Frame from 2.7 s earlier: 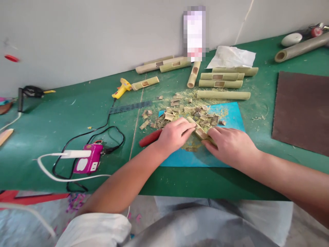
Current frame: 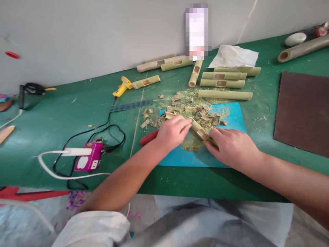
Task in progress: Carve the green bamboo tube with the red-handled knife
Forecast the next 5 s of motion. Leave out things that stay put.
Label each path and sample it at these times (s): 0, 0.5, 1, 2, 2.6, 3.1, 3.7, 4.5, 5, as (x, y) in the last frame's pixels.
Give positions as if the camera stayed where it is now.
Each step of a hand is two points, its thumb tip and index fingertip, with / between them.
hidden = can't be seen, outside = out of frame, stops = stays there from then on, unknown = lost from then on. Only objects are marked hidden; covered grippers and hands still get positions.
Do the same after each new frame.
green bamboo tube with cut-out slot: (205, 136) (204, 136) (203, 136) (203, 135) (206, 139) (207, 139) (206, 135) (203, 136) (211, 139)
left hand: (193, 127)/(194, 125) (195, 129)/(196, 126) (194, 129)/(195, 127) (192, 126)/(193, 125) (190, 126)/(192, 125) (188, 124)/(190, 122) (186, 123)/(187, 121) (190, 124)/(193, 120) (212, 125)/(213, 124)

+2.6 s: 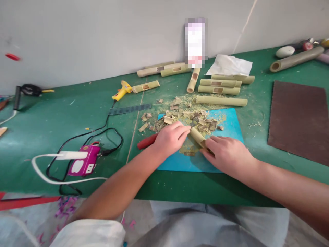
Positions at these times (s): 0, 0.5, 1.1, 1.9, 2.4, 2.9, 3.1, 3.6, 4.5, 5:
left hand: (188, 130)/(190, 128) (186, 128)/(188, 126) (184, 127)/(186, 124) (188, 128)/(191, 124) (210, 129)/(211, 128) (184, 134)/(184, 131) (184, 134)/(186, 129) (184, 132)/(186, 128) (192, 144)/(194, 136) (192, 143)/(195, 136)
right hand: (205, 146)/(211, 151) (203, 146)/(214, 146) (209, 142)/(216, 143) (207, 146)/(214, 144) (208, 144)/(211, 143) (206, 145)/(210, 144) (205, 147)/(209, 145) (205, 147)/(207, 146) (201, 146)/(205, 147) (199, 147)/(202, 148)

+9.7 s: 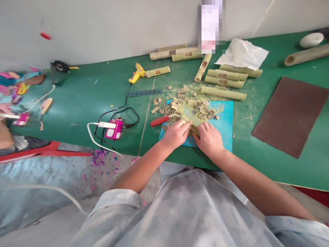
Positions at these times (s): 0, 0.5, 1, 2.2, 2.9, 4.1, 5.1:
left hand: (190, 128)/(192, 123) (189, 128)/(192, 124) (190, 129)/(192, 124) (191, 128)/(193, 125) (191, 128)/(193, 126) (179, 117)/(182, 113) (181, 115)/(185, 113)
right hand: (195, 132)/(197, 132) (194, 132)/(197, 132) (194, 131)/(197, 132) (194, 132)/(196, 132) (194, 132)/(196, 131) (195, 130)/(198, 130) (207, 112)/(207, 109)

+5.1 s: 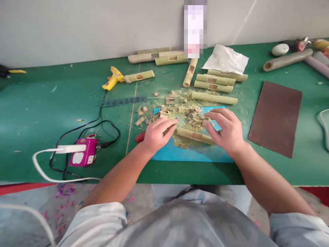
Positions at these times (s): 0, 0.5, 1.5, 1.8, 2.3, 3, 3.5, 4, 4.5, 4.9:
green bamboo tube with cut-out slot: (196, 137) (195, 136) (193, 136) (192, 136) (192, 135) (192, 136) (192, 137) (192, 135) (189, 134) (186, 132)
small brown sandpaper piece: (167, 129) (171, 123) (169, 123) (170, 122) (171, 120) (169, 120) (169, 121) (172, 122) (172, 126) (172, 127)
left hand: (175, 125)/(179, 122) (173, 122)/(176, 115) (173, 123)/(173, 121) (173, 123)/(174, 122) (175, 120)/(176, 119) (175, 122)/(174, 122) (175, 122)/(172, 122) (174, 124)/(171, 121) (180, 128)/(180, 124) (180, 129)/(179, 126)
right hand: (205, 121)/(203, 117) (196, 128)/(196, 122) (189, 135)/(190, 128) (186, 133)/(189, 126) (186, 132)/(190, 126) (192, 134)/(192, 129) (192, 134)/(192, 130) (190, 137)/(190, 132) (188, 137)/(193, 131) (187, 134)/(192, 131)

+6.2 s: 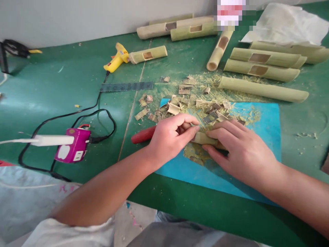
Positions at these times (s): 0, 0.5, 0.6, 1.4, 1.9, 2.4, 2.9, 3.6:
small brown sandpaper piece: (189, 128) (190, 130) (189, 131) (190, 133) (190, 135) (189, 137) (190, 137) hidden
left hand: (196, 128)/(198, 127) (196, 127)/(201, 119) (196, 129)/(202, 119) (195, 127)/(202, 108) (195, 128)/(200, 106) (195, 131)/(201, 107) (195, 131)/(202, 105) (196, 126)/(200, 101)

